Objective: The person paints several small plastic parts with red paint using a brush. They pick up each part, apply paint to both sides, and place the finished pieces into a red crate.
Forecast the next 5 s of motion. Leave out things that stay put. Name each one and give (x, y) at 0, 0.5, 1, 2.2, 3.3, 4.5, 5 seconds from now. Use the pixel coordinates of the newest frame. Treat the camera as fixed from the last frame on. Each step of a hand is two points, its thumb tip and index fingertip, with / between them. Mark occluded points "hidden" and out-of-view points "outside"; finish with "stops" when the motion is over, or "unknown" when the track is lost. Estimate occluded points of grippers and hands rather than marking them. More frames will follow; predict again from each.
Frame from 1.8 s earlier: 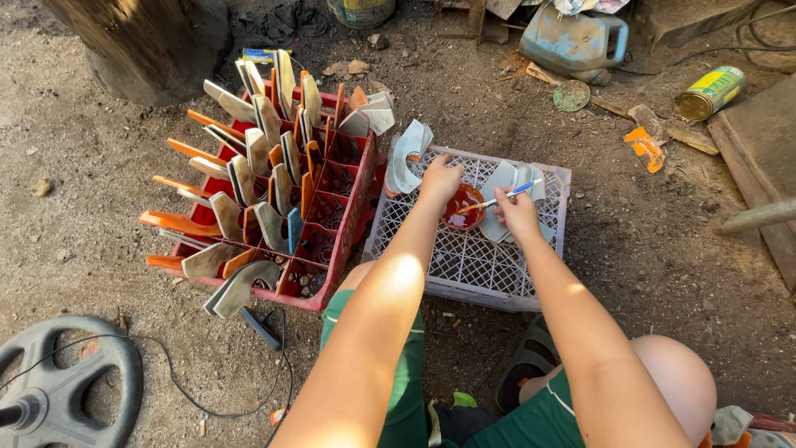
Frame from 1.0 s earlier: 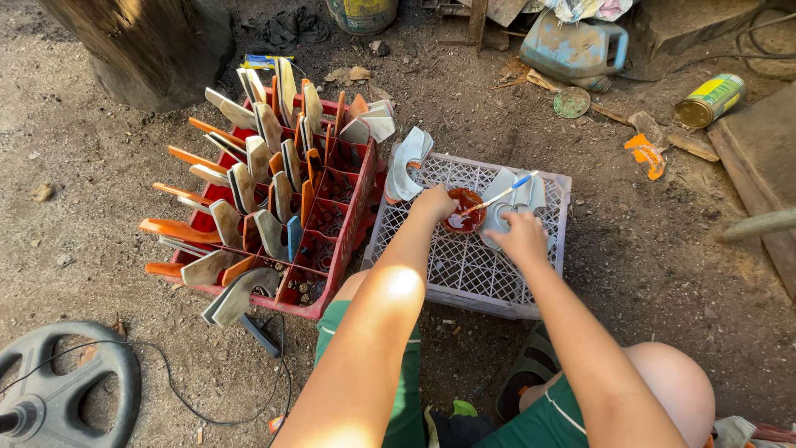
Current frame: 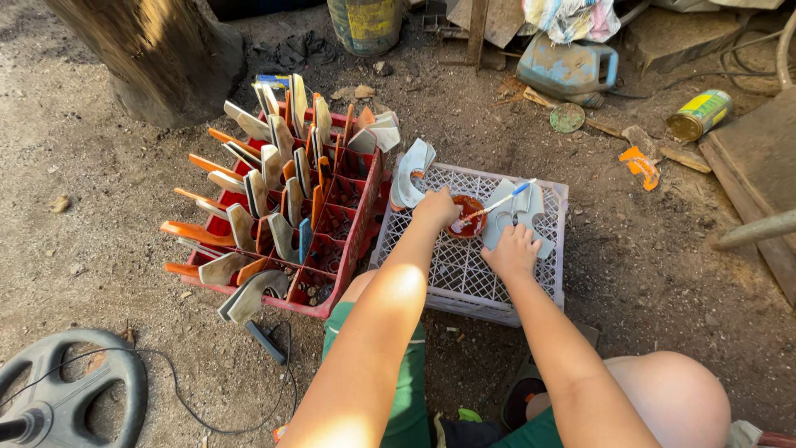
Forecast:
curved grey plastic parts held together: (499, 214) (518, 228) (503, 285) (438, 269) (468, 223) (477, 226) (477, 222)
left hand: (462, 209)/(445, 192) (465, 201)/(447, 188) (471, 273)/(460, 255) (434, 280)/(434, 271) (467, 228)/(441, 206) (467, 203)/(469, 186) (454, 189)/(468, 186)
right hand: (484, 250)/(510, 230) (517, 265)/(545, 251) (515, 297)/(493, 306) (476, 312)/(482, 291) (496, 289)/(515, 235) (495, 282)/(479, 259) (493, 277)/(483, 256)

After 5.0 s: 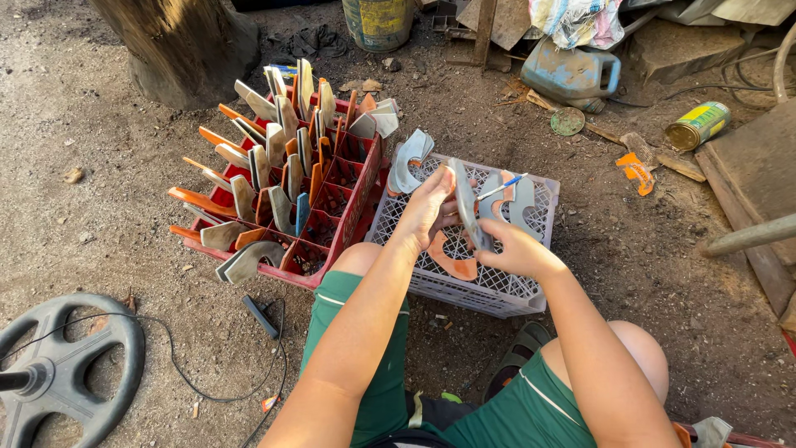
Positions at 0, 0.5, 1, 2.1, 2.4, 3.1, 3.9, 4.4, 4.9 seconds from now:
blue and white brush: (500, 188) (500, 188) (500, 188) (479, 201) (477, 199) (486, 200) (491, 209) (483, 217) (512, 192)
curved grey plastic parts held together: (466, 205) (478, 183) (513, 216) (450, 167) (451, 166) (451, 169) (445, 167) (443, 167) (438, 164)
left hand: (446, 171)/(460, 171) (485, 206)/(487, 195) (510, 254)/(493, 233) (451, 205)/(437, 185) (451, 206)/(436, 194) (451, 207)/(437, 188) (438, 205)/(434, 181) (438, 208)/(433, 177) (432, 207)/(430, 171)
right hand: (479, 257)/(471, 238) (475, 242)/(478, 208) (549, 181)/(508, 174) (489, 200)/(486, 198) (473, 213)/(482, 205) (481, 208)/(484, 200) (499, 217)/(496, 207) (493, 229)/(489, 216) (517, 208)/(517, 193)

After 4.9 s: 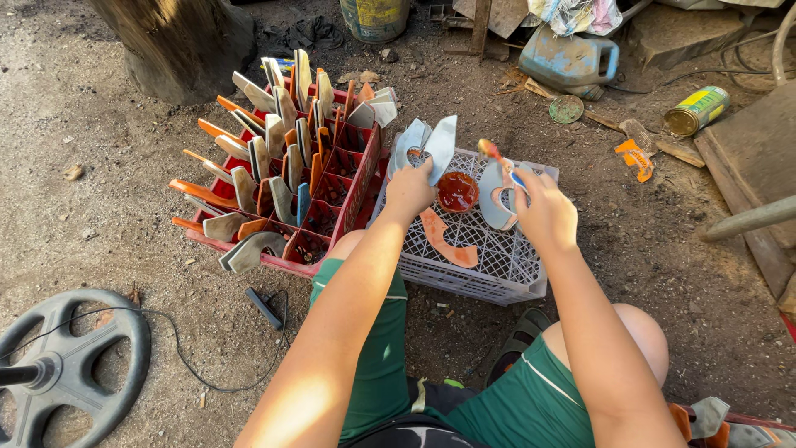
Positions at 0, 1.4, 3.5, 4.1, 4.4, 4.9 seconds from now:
blue and white brush: (512, 175) (507, 177) (485, 217) (485, 217) (485, 217) (476, 210)
curved grey plastic parts held together: (439, 151) (457, 165) (463, 175) (454, 171) stops
left hand: (433, 193)/(431, 158) (431, 191)/(437, 177) (439, 204)/(451, 184) (433, 202)/(440, 190) (435, 200)/(434, 189) (433, 201)/(431, 191)
right hand: (518, 192)/(518, 177) (501, 191)/(505, 183) outside (593, 260)/(598, 246) (488, 204)/(491, 193) (474, 227)/(485, 214)

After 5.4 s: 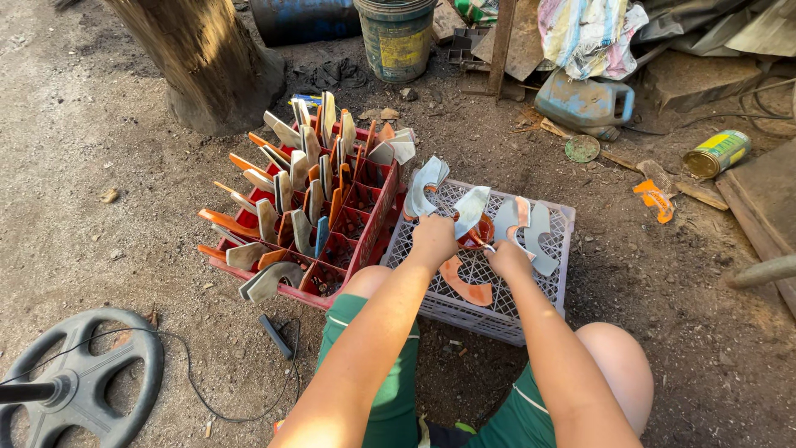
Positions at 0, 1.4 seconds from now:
blue and white brush: (486, 246) (509, 239)
curved grey plastic parts held together: (469, 210) (489, 210)
left hand: (448, 241)/(446, 232) (460, 239)/(464, 223)
right hand: (486, 253)/(494, 251) (509, 240)/(511, 237)

